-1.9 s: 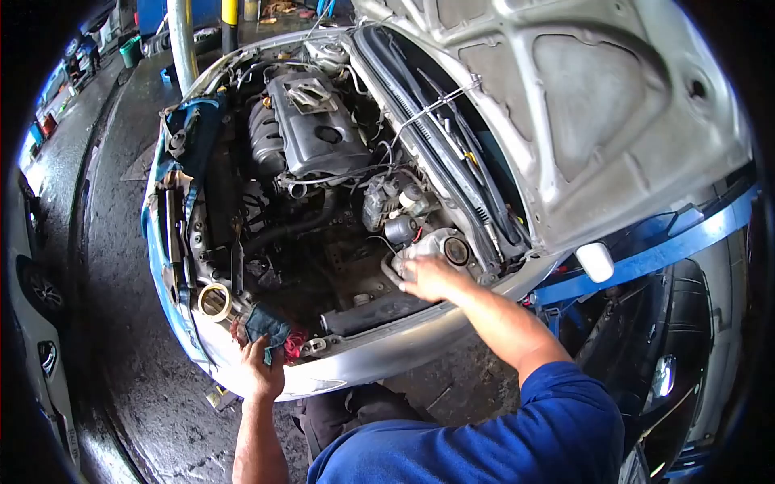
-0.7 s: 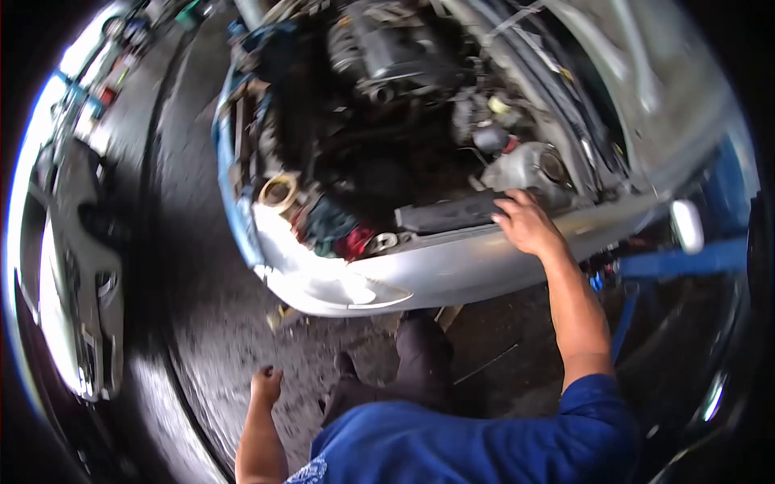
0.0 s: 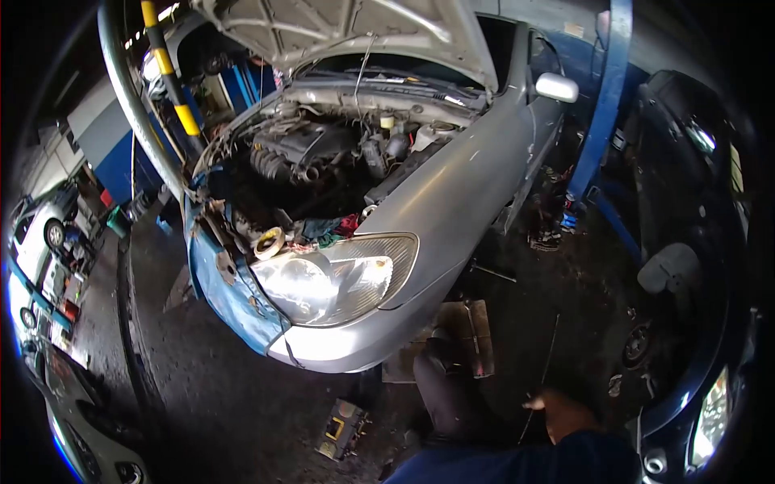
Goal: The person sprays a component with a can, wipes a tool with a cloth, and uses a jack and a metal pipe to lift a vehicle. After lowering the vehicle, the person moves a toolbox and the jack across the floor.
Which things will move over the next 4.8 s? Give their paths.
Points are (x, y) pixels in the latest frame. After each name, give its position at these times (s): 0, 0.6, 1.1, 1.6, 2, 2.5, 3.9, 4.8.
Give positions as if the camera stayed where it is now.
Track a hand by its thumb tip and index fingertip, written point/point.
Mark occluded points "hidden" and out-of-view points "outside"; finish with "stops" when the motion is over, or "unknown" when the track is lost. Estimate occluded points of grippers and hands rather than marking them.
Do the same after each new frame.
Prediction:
red and teal rag: (329, 227) (329, 227) (329, 227) hidden hidden hidden (320, 223) (531, 273)
left hand: (351, 480)/(348, 482) (344, 426)/(337, 422) (341, 475)/(339, 480) (457, 409)/(447, 403) (444, 422)/(431, 418) (457, 373)/(449, 372) (343, 206)/(324, 215) (538, 249)/(522, 242)
right hand: (521, 403)/(524, 394) (523, 405)/(527, 403) (533, 441)/(533, 445) (554, 475)/(551, 475) (574, 448)/(569, 451) (589, 411)/(588, 416) (526, 274)/(524, 270) (525, 275)/(513, 283)

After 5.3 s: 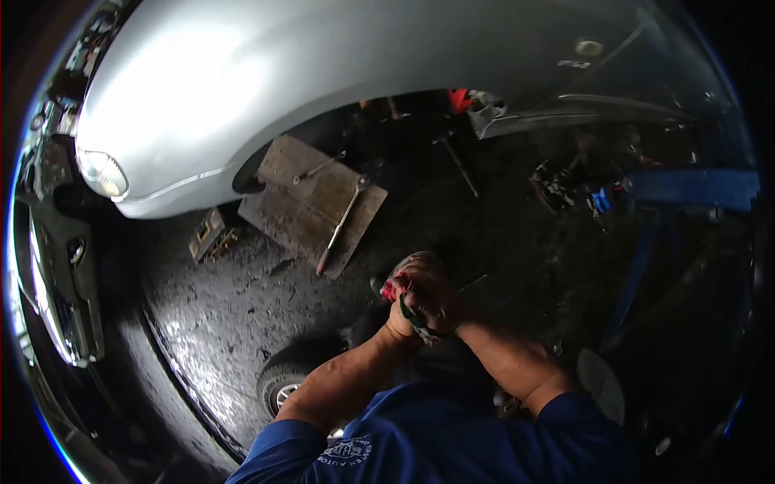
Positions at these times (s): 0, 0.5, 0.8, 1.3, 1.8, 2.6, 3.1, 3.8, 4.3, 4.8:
red and teal rag: (407, 302) (373, 288) (381, 276) (355, 254) (312, 278) (310, 223) (309, 222) (309, 219) (308, 218) hidden
blue spray can: hidden (379, 163) (379, 163) (379, 163) (379, 163) (379, 163) (379, 163) (378, 163) (410, 171) (506, 187)
left hand: (406, 278)/(432, 270) (367, 275)/(383, 263) (364, 266)/(369, 265) (340, 255)/(342, 252) (298, 278)/(302, 271) (317, 210)/(294, 213) (316, 208)/(296, 211) (314, 207)/(296, 211) (314, 207)/(296, 210) (321, 209)/(307, 208)
right hand: (403, 304)/(399, 281) (375, 291)/(374, 280) (398, 236)/(402, 222) (363, 208)/(371, 192) (345, 253)/(352, 233) (393, 188)/(398, 178) (395, 179)/(400, 163) (381, 171)/(379, 155) (410, 173)/(418, 160) (507, 190)/(523, 183)

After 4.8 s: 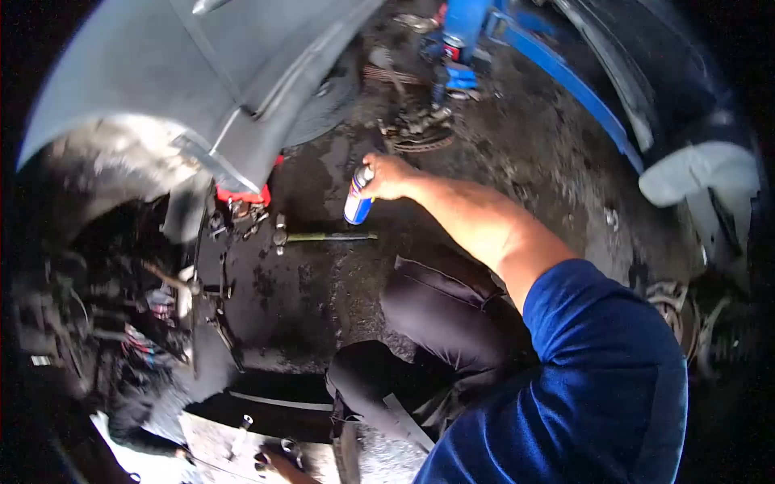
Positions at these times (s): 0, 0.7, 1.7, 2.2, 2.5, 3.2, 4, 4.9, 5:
red and teal rag: hidden hidden hidden hidden hidden hidden (182, 344) (270, 474) (270, 474)
blue spray can: (360, 195) (369, 111) (341, 85) hidden hidden hidden hidden hidden hidden
left hand: (268, 443)/(259, 453) (243, 161)/(210, 146) (198, 98)/(166, 67) (195, 104)/(169, 84) (189, 110)/(168, 89) (190, 113)/(178, 90) (222, 108)/(201, 82) (279, 459)/(272, 469) (279, 461)/(274, 468)
right hand: (361, 195)/(368, 164) (376, 115)/(391, 110) (347, 90)/(356, 97) (329, 50)/(325, 52) (309, 75)/(314, 77) (293, 91)/(301, 86) (341, 174)/(334, 164) (284, 316)/(265, 300) (281, 378)/(259, 365)

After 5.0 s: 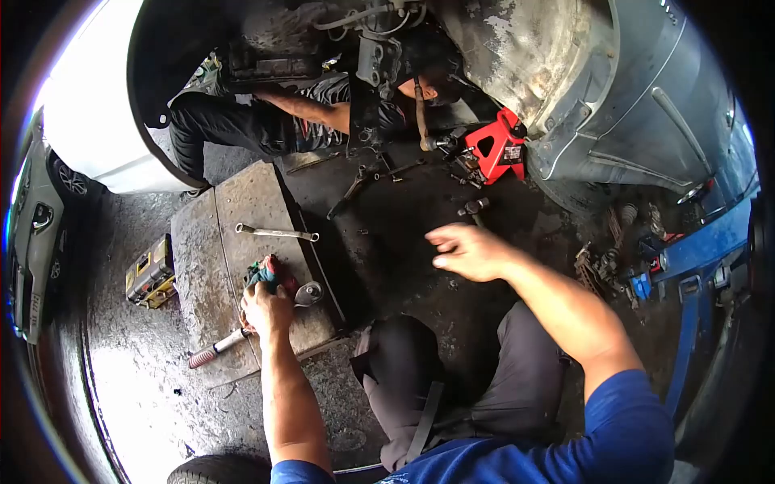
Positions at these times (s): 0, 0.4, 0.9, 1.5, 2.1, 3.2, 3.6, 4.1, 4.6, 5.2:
red and teal rag: (266, 282) (272, 296) (263, 302) (272, 293) (271, 291) (270, 285) stops
ratchet wrench with blue-green handle: (348, 192) (348, 192) (348, 192) (348, 192) (348, 192) (348, 192) (348, 192) (354, 196) (385, 232) (378, 220)
left hand: (280, 287)/(265, 283) (267, 299)/(264, 292) (269, 297)/(255, 292) (282, 305)/(258, 296) stops
right hand: (438, 261)/(431, 234) (291, 285)/(288, 276) (296, 338)/(297, 309) (426, 262)/(425, 238) (377, 247)/(378, 243) (348, 236)/(346, 227) (353, 228)/(350, 223) (333, 222)/(337, 212) (395, 246)/(390, 238) (368, 215)/(371, 207)

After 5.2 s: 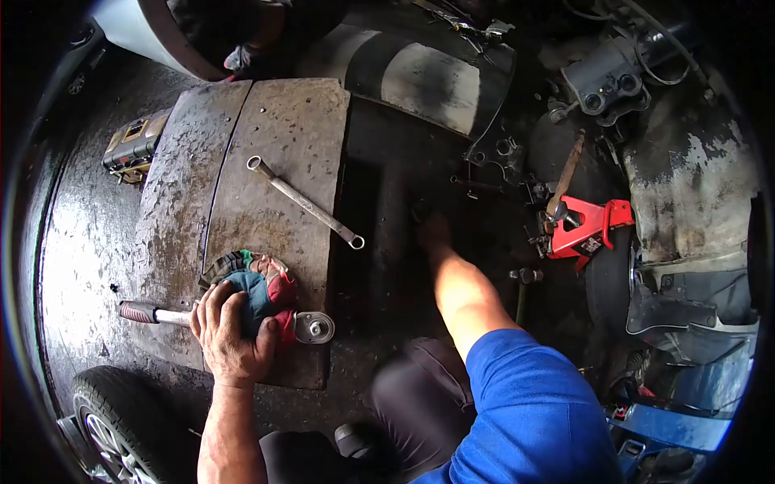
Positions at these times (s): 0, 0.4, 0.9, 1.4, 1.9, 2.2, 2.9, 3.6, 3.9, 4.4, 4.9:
red and teal rag: (254, 294) (254, 297) (255, 290) (255, 291) (255, 291) (255, 291) (254, 292) (251, 295) (253, 304) (242, 298) (236, 279)
ratchet wrench with blue-green handle: (425, 225) (435, 244) (481, 264) (527, 247) (476, 224) (464, 190) (495, 219) (447, 273) (258, 264) (264, 210) (271, 256)
left hand: (271, 319)/(241, 294) (272, 319)/(241, 295) (270, 318)/(240, 293) (267, 317)/(243, 293) (272, 314)/(241, 290) (274, 316)/(239, 291) (272, 313)/(238, 290) (266, 326)/(234, 299) (258, 334)/(230, 307) (227, 326)/(222, 321) (238, 305)/(215, 281)
right hand: (421, 218)/(429, 210) (427, 235)/(426, 226) (487, 225)/(483, 237) (539, 212)/(529, 230) (475, 220)/(477, 216) (462, 193)/(464, 179) (493, 225)/(495, 215) (441, 275)/(424, 258) (272, 262)/(250, 239) (244, 227)/(245, 214) (266, 259)/(259, 240)

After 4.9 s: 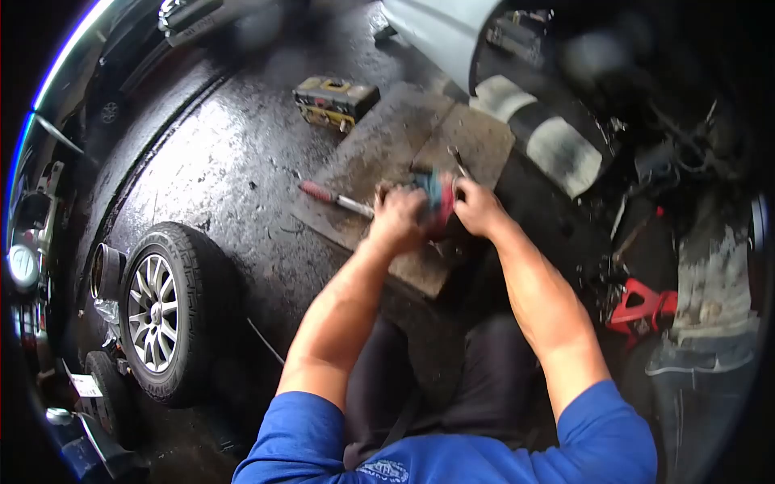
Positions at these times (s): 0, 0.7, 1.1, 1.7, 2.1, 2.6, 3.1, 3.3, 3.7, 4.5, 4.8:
left hand: (426, 212)/(421, 191) (283, 297)/(266, 282) unknown
right hand: (457, 196)/(454, 186) (538, 318)/(543, 305) unknown

